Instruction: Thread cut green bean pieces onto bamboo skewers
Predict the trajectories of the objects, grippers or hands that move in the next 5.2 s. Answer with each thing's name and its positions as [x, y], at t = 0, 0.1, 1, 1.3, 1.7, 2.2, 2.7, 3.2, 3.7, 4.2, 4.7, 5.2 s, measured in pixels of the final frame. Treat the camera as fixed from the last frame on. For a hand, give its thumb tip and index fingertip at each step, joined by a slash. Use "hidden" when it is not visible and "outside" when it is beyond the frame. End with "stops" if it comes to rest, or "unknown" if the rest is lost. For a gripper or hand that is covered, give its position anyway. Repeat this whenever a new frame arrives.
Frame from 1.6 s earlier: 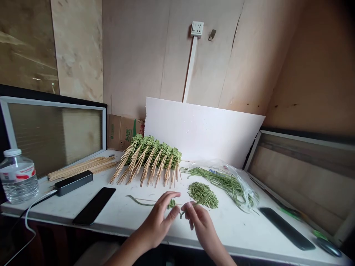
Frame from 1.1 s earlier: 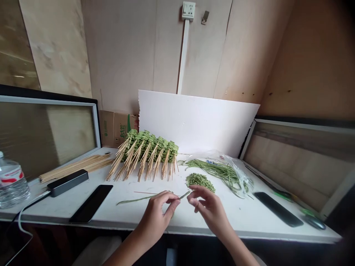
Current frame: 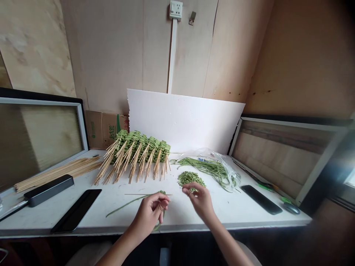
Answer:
long green bean: [142, 198] [142, 198] [138, 199] [137, 199] [138, 197] [138, 198] [134, 199] [141, 194] [142, 194] [140, 193] [140, 194] [137, 204]
left hand: [169, 199]/[170, 204] [167, 196]/[169, 201] [169, 198]/[165, 191] [172, 202]/[167, 194] [171, 201]/[171, 201] [169, 202]/[170, 209] [167, 198]/[167, 196] [170, 203]/[171, 203] [170, 209]/[172, 217] [168, 200]/[174, 197] [173, 207]/[170, 198] [172, 205]/[172, 210]
right hand: [184, 189]/[183, 190] [192, 181]/[190, 181] [171, 199]/[168, 193] [172, 203]/[166, 200] [174, 202]/[171, 199] [172, 203]/[172, 205] [182, 190]/[180, 195] [175, 201]/[174, 199] [173, 210]/[173, 214] [180, 193]/[180, 198] [173, 206]/[171, 202] [172, 204]/[171, 206]

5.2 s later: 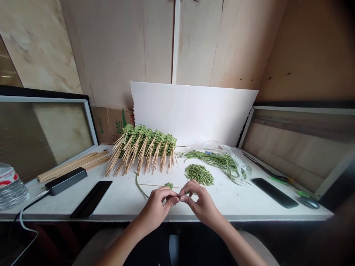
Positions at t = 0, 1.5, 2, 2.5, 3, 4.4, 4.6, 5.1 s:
left hand: [180, 197]/[181, 202] [178, 196]/[178, 194] [178, 198]/[180, 198] [176, 198]/[178, 204] [175, 193]/[178, 189] [173, 192]/[180, 192] [173, 193]/[178, 190] [175, 195]/[178, 190]
right hand: [180, 196]/[179, 198] [182, 192]/[181, 193] [180, 199]/[178, 198] [182, 195]/[181, 197] [193, 181]/[189, 186] [190, 184]/[188, 186] [190, 184]/[188, 185] [181, 192]/[179, 194]

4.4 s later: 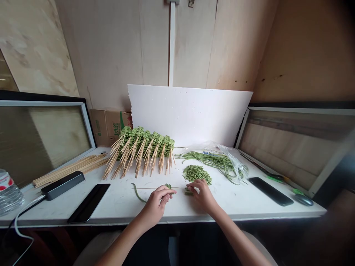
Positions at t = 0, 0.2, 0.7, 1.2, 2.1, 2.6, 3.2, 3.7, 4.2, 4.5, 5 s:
long green bean: [144, 201] [144, 200] [144, 200] [139, 207] [135, 210] [152, 235] [173, 194] [144, 233] [153, 225] [173, 193] [174, 196]
left hand: [171, 193]/[178, 193] [171, 194]/[176, 191] [172, 196]/[175, 191] [173, 199]/[177, 203] [169, 192]/[174, 185] [173, 197]/[173, 187] [175, 195]/[177, 196] [173, 192]/[173, 199] [171, 191]/[173, 190] [174, 195]/[174, 190] [175, 196]/[177, 199]
right hand: [188, 185]/[186, 187] [188, 185]/[186, 186] [178, 193]/[177, 195] [180, 196]/[177, 201] [188, 187]/[187, 188] [176, 199]/[174, 197] [179, 196]/[177, 196] [183, 190]/[182, 190] [191, 182]/[187, 183] [178, 195]/[175, 193] [179, 195]/[178, 198]

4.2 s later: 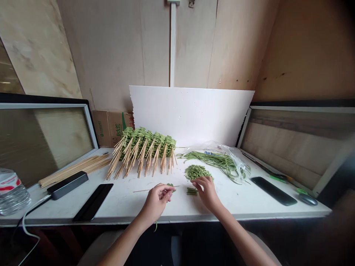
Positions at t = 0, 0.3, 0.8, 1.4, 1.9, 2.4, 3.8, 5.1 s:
long green bean: [156, 224] [175, 193] [177, 195] [168, 200] [173, 196] [178, 192] [167, 197] [176, 193]
left hand: [174, 190]/[175, 189] [177, 195]/[176, 190] [178, 196]/[179, 198] [177, 196]/[180, 203] [176, 196]/[181, 192] [176, 195]/[178, 191] [176, 193]/[177, 197] [176, 196]/[177, 191]
right hand: [193, 182]/[190, 183] [181, 195]/[178, 193] [182, 195]/[181, 197] [184, 191]/[183, 192] [189, 188]/[187, 188] [184, 191]/[181, 190] [197, 207]/[198, 201] [184, 191]/[182, 191]

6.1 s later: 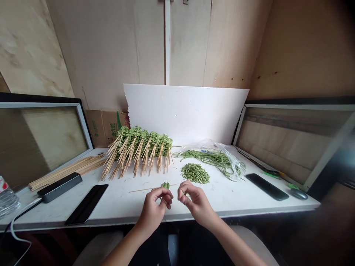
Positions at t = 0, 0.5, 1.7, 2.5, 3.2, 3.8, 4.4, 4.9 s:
long green bean: [165, 199] [164, 193] [173, 194] hidden hidden hidden hidden hidden
bamboo skewer with bean pieces: [152, 188] [152, 188] [152, 188] [152, 188] [153, 188] [156, 185] [171, 182] [174, 183]
short cut green bean piece: hidden hidden hidden [186, 191] [174, 193] [188, 178] [191, 174] [192, 173]
left hand: [170, 192]/[172, 199] [170, 187]/[168, 190] [173, 194]/[174, 194] [168, 185]/[169, 192] [164, 187]/[165, 186] [150, 186]/[151, 189] [164, 187]/[163, 190] [167, 189]/[166, 192]
right hand: [179, 194]/[180, 200] [186, 188]/[186, 189] [176, 194]/[176, 195] [187, 187]/[186, 188] [175, 193]/[174, 192] [188, 179]/[187, 176] [199, 170]/[197, 170] [199, 171]/[196, 170]

